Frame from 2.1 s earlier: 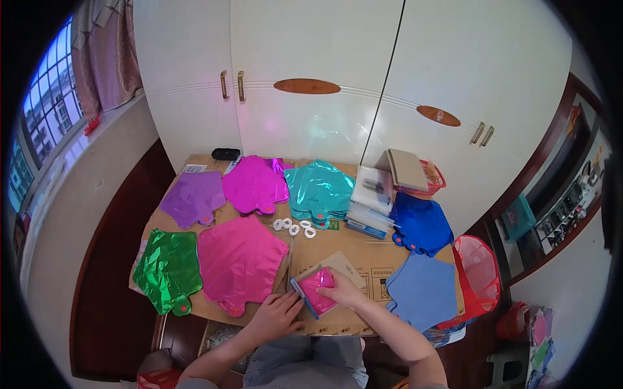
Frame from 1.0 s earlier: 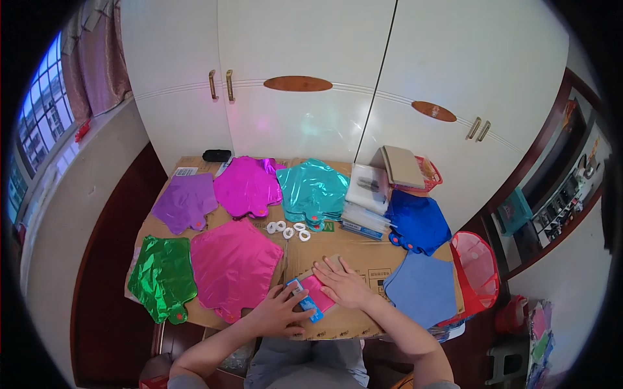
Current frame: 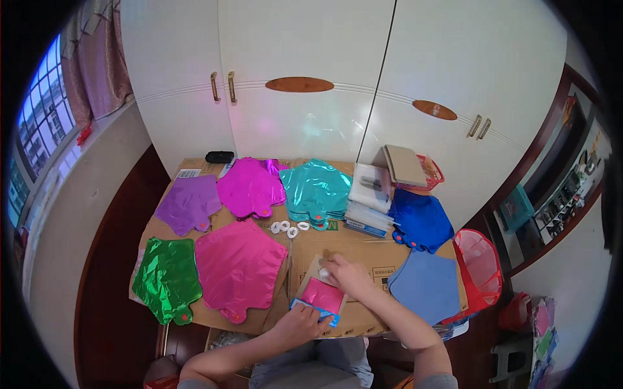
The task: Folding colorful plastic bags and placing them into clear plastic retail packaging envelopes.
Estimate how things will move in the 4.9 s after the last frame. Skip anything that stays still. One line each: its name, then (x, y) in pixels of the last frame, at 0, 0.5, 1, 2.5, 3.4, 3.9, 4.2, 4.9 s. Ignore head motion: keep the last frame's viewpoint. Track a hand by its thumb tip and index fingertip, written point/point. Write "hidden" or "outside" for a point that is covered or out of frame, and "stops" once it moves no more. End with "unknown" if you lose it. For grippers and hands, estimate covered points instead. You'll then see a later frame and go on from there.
right hand: (329, 275)/(326, 265) (328, 285)/(325, 273) (326, 284)/(320, 286) (384, 201)/(385, 189) (367, 208)/(370, 201) (370, 204)/(372, 201) (368, 206)/(373, 205) (381, 200)/(378, 193)

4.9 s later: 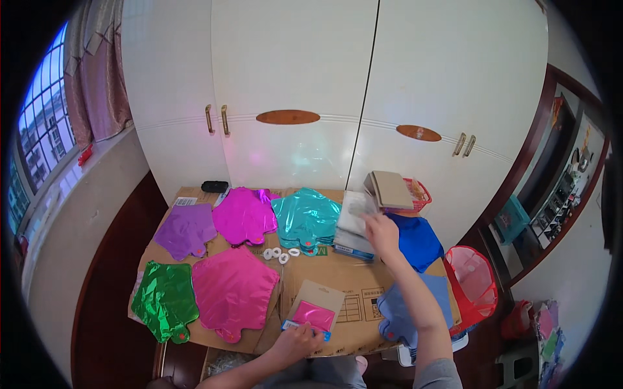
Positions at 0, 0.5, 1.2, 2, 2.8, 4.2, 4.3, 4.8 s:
folded pink foil balloon: (313, 316) (312, 319) (311, 320) (305, 315) (316, 325) (322, 294) (324, 294) (325, 301)
brown backing card with blue barcode flap: (315, 307) (313, 311) (312, 312) (307, 306) (317, 317) (323, 286) stops
clear plastic packaging envelope: (356, 215) (356, 278) (358, 279) (355, 285) (336, 289) (322, 279) stops
left hand: (312, 340)/(313, 333) (312, 343)/(314, 335) (312, 345)/(312, 338) (303, 334)/(302, 330) (315, 348)/(315, 343) (318, 321)/(326, 309) (318, 323)/(326, 311) (298, 317)/(299, 316)
right hand: (368, 225)/(366, 218) (322, 313)/(317, 305) (319, 317)/(312, 308) (352, 302)/(355, 299) (328, 311)/(329, 307) (334, 315)/(330, 314) (337, 313)/(331, 313) (340, 320)/(334, 316)

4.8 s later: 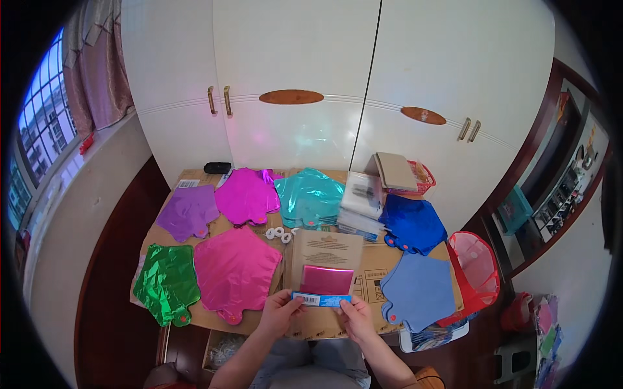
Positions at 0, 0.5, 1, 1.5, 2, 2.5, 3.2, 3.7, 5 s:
folded pink foil balloon: (327, 281) (320, 283) (319, 283) (318, 283) (318, 282) (315, 302) (300, 322) (300, 321) (311, 307)
brown backing card with blue barcode flap: (328, 267) (321, 270) (320, 267) (319, 267) (318, 267) (322, 290) (315, 316) (315, 315) (317, 297)
clear plastic packaging envelope: (323, 261) (315, 262) (314, 263) (313, 264) (315, 267) (324, 289) (321, 314) (321, 313) (322, 295)
left hand: (299, 298)/(301, 297) (301, 295)/(301, 292) (299, 297)/(302, 300) (303, 300)/(305, 294) (302, 301)/(302, 298) (301, 318)/(302, 308) (281, 330)/(290, 311) (280, 327)/(284, 322) (293, 320)/(293, 314)
right hand: (342, 301)/(336, 296) (342, 298)/(336, 292) (340, 301)/(336, 297) (340, 302)/(340, 301) (335, 303)/(340, 302) (351, 303)/(351, 298) (351, 311)/(350, 308) (353, 305)/(346, 300) (347, 284)/(346, 284)

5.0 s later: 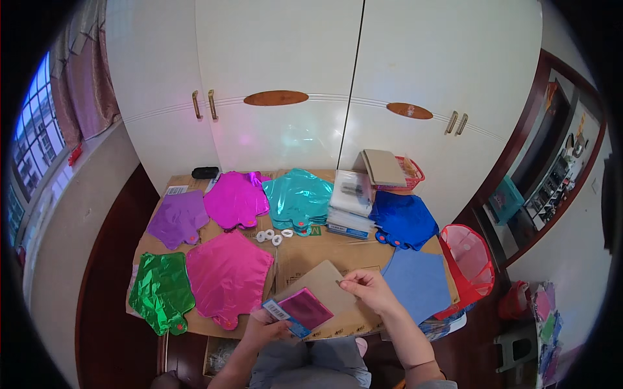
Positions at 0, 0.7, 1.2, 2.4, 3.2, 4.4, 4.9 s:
folded pink foil balloon: (306, 308) (319, 294) (316, 287) (312, 295) (314, 302) (314, 294) (316, 292)
brown backing card with blue barcode flap: (311, 298) (317, 285) (315, 280) (311, 287) (315, 291) (312, 283) (314, 283)
clear plastic packaging envelope: (315, 296) (316, 282) (314, 278) (310, 284) (315, 288) (312, 281) (313, 281)
left hand: (289, 322)/(289, 316) (311, 256)/(309, 254) (300, 260)/(294, 250) (295, 298)/(286, 275) (290, 293)/(298, 291) (311, 309)/(318, 289) (315, 321)/(317, 297)
right hand: (340, 283)/(339, 283) (318, 259)/(318, 259) (323, 255)/(323, 243) (339, 286)/(333, 282) (336, 290)/(338, 292) (323, 292)/(323, 278) (401, 187)/(401, 179)

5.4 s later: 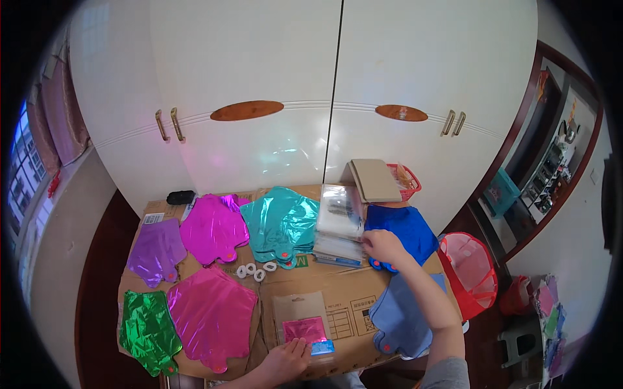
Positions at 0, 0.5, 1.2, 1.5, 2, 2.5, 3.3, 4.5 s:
folded pink foil balloon: (305, 331) (307, 328) (305, 329) (305, 329) (305, 329) (305, 330) (304, 328) (301, 344)
brown backing card with blue barcode flap: (303, 322) (306, 320) (303, 322) (305, 322) (304, 321) (304, 322) (303, 321) (299, 337)
clear plastic packaging envelope: (302, 320) (305, 318) (302, 321) (303, 321) (303, 320) (304, 321) (302, 320) (299, 338)
thin translucent straw: (346, 237) (362, 243) (334, 362) (328, 367) (324, 366) hidden hidden hidden
left hand: (304, 357)/(308, 345) (299, 353)/(298, 348) (298, 354)/(300, 347) (298, 353)/(298, 347) (299, 354)/(298, 350) (301, 356)/(300, 352) (330, 363)/(327, 359) (273, 380)/(271, 371)
right hand: (365, 245)/(364, 240) (384, 251)/(382, 244) (353, 387)/(345, 382) outside/(336, 387) outside/(321, 386) (329, 357)/(328, 344) (344, 347)/(326, 343) (328, 376)/(327, 360)

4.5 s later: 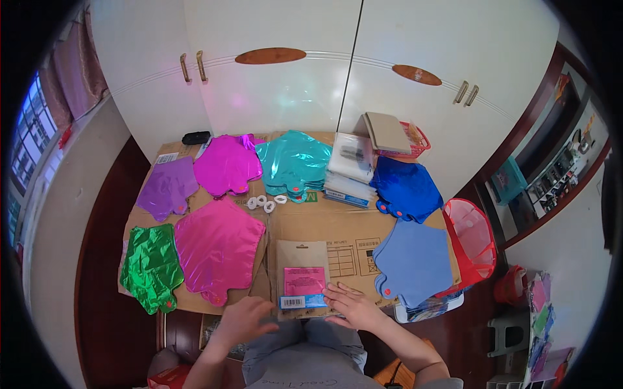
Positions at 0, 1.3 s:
left hand: (273, 317)/(272, 306) (283, 296)/(281, 297)
right hand: (327, 318)/(328, 301) (327, 300)/(329, 298)

